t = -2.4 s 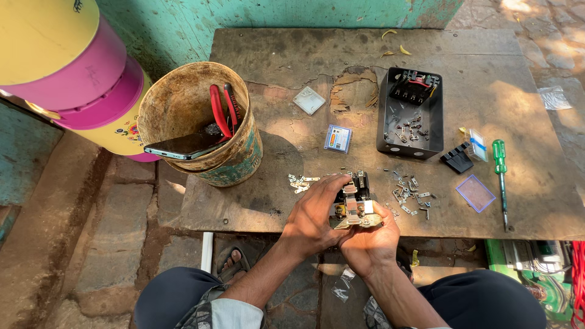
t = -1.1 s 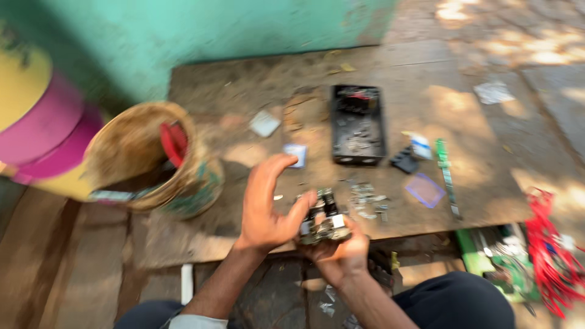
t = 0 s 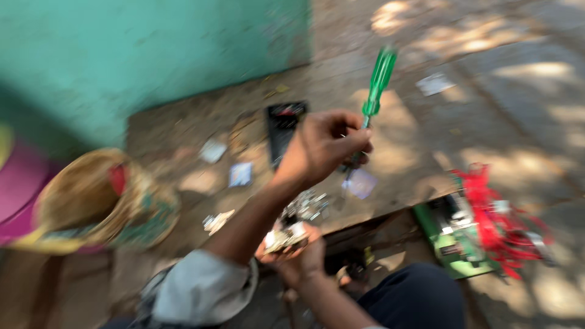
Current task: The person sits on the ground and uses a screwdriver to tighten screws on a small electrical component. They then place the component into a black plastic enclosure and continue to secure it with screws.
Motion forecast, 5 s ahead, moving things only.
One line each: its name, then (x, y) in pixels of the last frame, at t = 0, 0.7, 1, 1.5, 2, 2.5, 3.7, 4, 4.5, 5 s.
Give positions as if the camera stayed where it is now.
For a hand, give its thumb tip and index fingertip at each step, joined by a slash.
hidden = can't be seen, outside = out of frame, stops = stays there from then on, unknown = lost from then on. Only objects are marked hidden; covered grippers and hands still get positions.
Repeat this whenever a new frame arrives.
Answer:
electrical contactor component: (286, 236) (273, 239) (268, 243) (267, 241) (265, 241) (268, 243) stops
green-handled screwdriver: (367, 119) (222, 300) (231, 300) (235, 294) (240, 291) (237, 290) (236, 286) (234, 284) (233, 270) (228, 279)
left hand: (356, 139)/(357, 142) (229, 286)/(227, 273) (239, 284)/(231, 269) (244, 280)/(236, 263) (246, 281)/(240, 262) (245, 284)/(235, 264) (242, 278)/(235, 263) (236, 278)/(234, 262) (239, 271)/(237, 259) (241, 274)/(233, 260)
right hand: (305, 223)/(278, 224) (294, 238)/(273, 238) (288, 240)/(259, 245) (288, 239)/(260, 243) (286, 238)/(259, 242) (290, 244)/(267, 247) (285, 242)/(264, 244) (285, 245)/(269, 245) stops

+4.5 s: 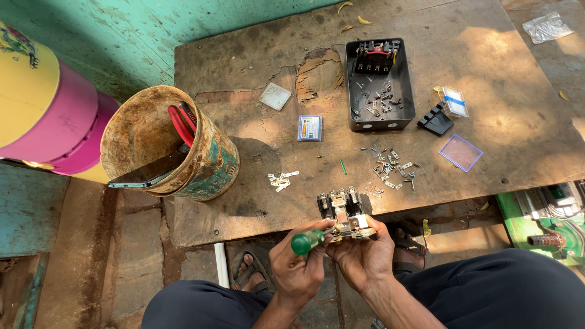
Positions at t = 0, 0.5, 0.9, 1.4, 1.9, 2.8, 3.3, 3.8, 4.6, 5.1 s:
green-handled screwdriver: (315, 237) (310, 246) (318, 245) (319, 240) (312, 238) (314, 244) (310, 237) (312, 233) (327, 268) (330, 264)
left hand: (326, 240)/(326, 228) (329, 244)/(322, 228) (326, 244)/(324, 232) (327, 243)/(327, 233) (325, 242)/(322, 228) (328, 242)/(328, 227) (326, 238)/(322, 212) (324, 238)/(325, 225) (345, 256)/(342, 245) (350, 251)/(348, 244)

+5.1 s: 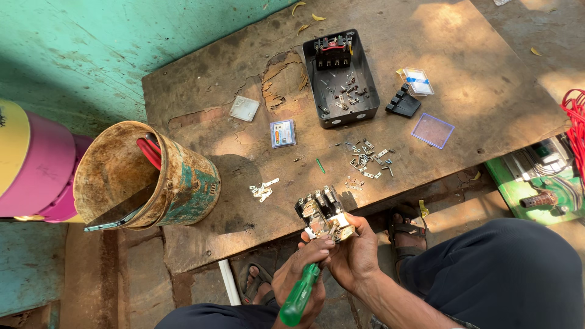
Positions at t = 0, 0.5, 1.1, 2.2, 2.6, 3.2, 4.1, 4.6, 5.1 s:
green-handled screwdriver: (309, 273) (318, 264) (302, 248) (314, 243) (312, 244) (316, 243) (316, 250) (307, 252) (312, 253)
left hand: (327, 256)/(323, 249) (323, 255)/(323, 240) (325, 243)/(317, 226) (327, 244)/(323, 229) (326, 243)/(322, 226) (325, 244)/(324, 227) (333, 246)/(329, 231) (325, 244)/(322, 229) (327, 244)/(324, 230)
right hand: (349, 215)/(316, 222) (349, 213)/(323, 217) (347, 217)/(330, 220) stops

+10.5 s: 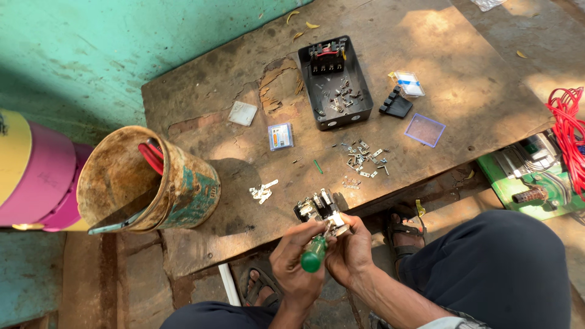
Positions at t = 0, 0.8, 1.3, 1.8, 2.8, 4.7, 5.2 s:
electrical contactor component: (322, 214) (308, 227) (337, 179) (345, 180) hidden hidden hidden
green-handled screwdriver: (318, 247) (224, 218) stops
white plastic pipe: (228, 282) (228, 282) (217, 251) (223, 247) (55, 250) (166, 284) (145, 280)
left hand: (326, 241)/(323, 225) outside outside (232, 312)/(229, 308) (74, 286)/(67, 294) outside outside
right hand: (343, 214)/(328, 218) (322, 230)/(308, 217) (344, 182)/(331, 181) (347, 175)/(339, 181) unknown

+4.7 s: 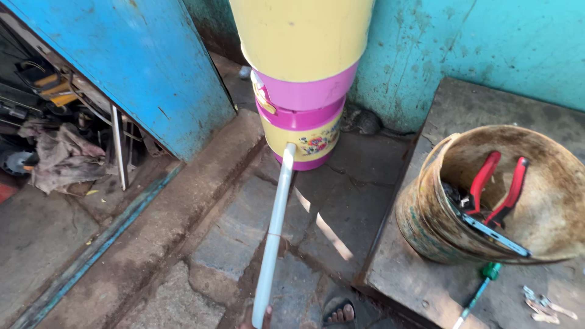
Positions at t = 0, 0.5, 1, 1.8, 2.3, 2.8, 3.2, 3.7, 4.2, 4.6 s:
white plastic pipe: (274, 233) (273, 221) (297, 226) (318, 249) (357, 256) outside outside outside outside outside
left hand: (269, 304)/(258, 297) (264, 285)/(253, 288) (295, 295)/(291, 293) (299, 302)/(290, 296) (315, 299)/(306, 291) (318, 268)/(321, 258) (331, 264)/(332, 252) (334, 275)/(334, 260) (315, 300)/(308, 288) (298, 304)/(285, 299)

